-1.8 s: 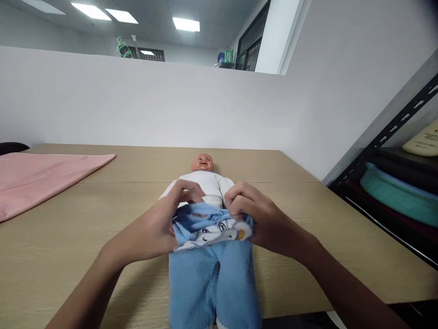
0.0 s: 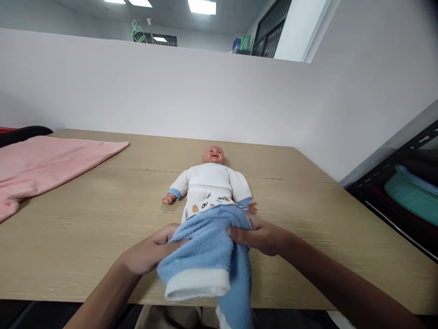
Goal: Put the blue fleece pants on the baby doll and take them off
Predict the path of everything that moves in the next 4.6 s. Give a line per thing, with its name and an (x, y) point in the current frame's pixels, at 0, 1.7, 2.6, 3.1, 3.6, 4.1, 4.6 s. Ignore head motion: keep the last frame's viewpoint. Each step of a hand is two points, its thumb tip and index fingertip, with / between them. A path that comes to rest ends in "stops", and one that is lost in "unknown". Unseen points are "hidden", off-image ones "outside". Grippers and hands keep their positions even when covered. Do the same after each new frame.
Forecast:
blue fleece pants: (211, 249) (204, 255) (201, 236) (202, 235) (208, 235) (215, 239) (215, 243)
left hand: (189, 243)/(196, 245) (182, 249)/(182, 222) (183, 245)/(185, 217) unknown
right hand: (227, 238)/(215, 241) (205, 253)/(195, 243) (203, 239)/(197, 210) (204, 235)/(199, 218) (233, 235)/(223, 219) (221, 244)/(214, 214) (233, 261)/(219, 239)

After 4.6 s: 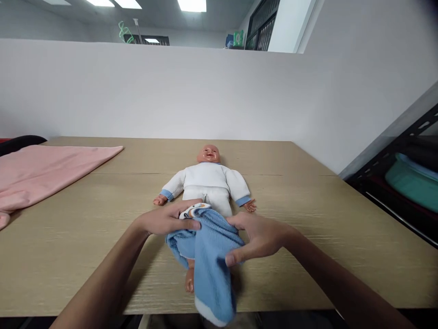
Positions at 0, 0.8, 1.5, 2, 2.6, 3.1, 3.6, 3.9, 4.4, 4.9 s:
blue fleece pants: (209, 247) (206, 248) (212, 238) (226, 242) (231, 254) (228, 246) (223, 242) (217, 240) (213, 233) (211, 225)
left hand: (204, 230)/(208, 223) (191, 258)/(212, 237) (215, 233)/(217, 233) (216, 244)/(222, 235) (217, 246)/(225, 233) (226, 250)/(231, 240) (227, 252)/(219, 243) (222, 224)/(216, 217) (188, 213)/(189, 214) (197, 197)/(194, 194)
right hand: (226, 266)/(213, 242) (224, 245)/(214, 247) (226, 235)/(223, 211) (241, 251)/(234, 243) (247, 271)/(243, 250) (245, 258)/(243, 240) (242, 252)/(237, 233) (244, 239)/(239, 232) (229, 208)/(232, 207) (224, 194)/(227, 194)

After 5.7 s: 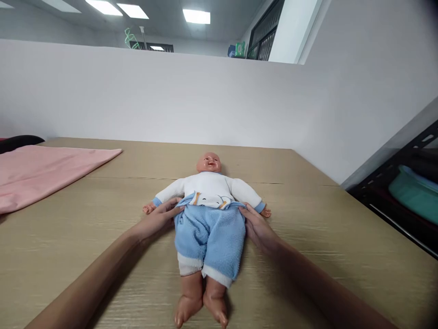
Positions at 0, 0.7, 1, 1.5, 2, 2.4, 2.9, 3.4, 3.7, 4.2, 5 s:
blue fleece pants: (210, 233) (208, 222) (210, 222) (210, 214) (210, 212) (210, 210) (212, 212) (210, 207) (210, 210) (208, 209) (203, 204)
left hand: (188, 207)/(191, 206) (201, 190)/(199, 197) (197, 189)/(197, 192) (190, 196)/(194, 194) unknown
right hand: (238, 206)/(233, 208) (218, 190)/(215, 189) (226, 187)/(229, 193) (232, 195)/(234, 203) unknown

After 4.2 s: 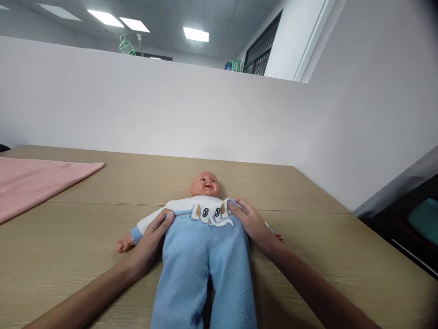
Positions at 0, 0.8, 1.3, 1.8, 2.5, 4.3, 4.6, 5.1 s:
left hand: (176, 215)/(177, 221) (169, 218)/(169, 217) (168, 232)/(171, 231) (149, 235)/(153, 231) (160, 202)/(162, 205) unknown
right hand: (227, 205)/(225, 210) (167, 212)/(160, 210) (163, 217)/(151, 215) (186, 204)/(167, 205) (174, 202)/(180, 207) (188, 204)/(196, 206) (189, 207)/(204, 215) (237, 217)/(239, 214)

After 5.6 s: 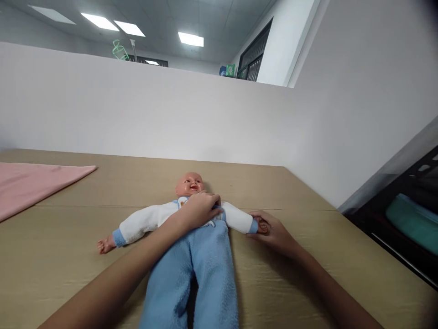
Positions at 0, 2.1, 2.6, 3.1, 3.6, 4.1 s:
left hand: (223, 212)/(220, 212) (214, 200)/(218, 200) (204, 198)/(208, 196) (213, 200)/(216, 198) (215, 203)/(221, 201) unknown

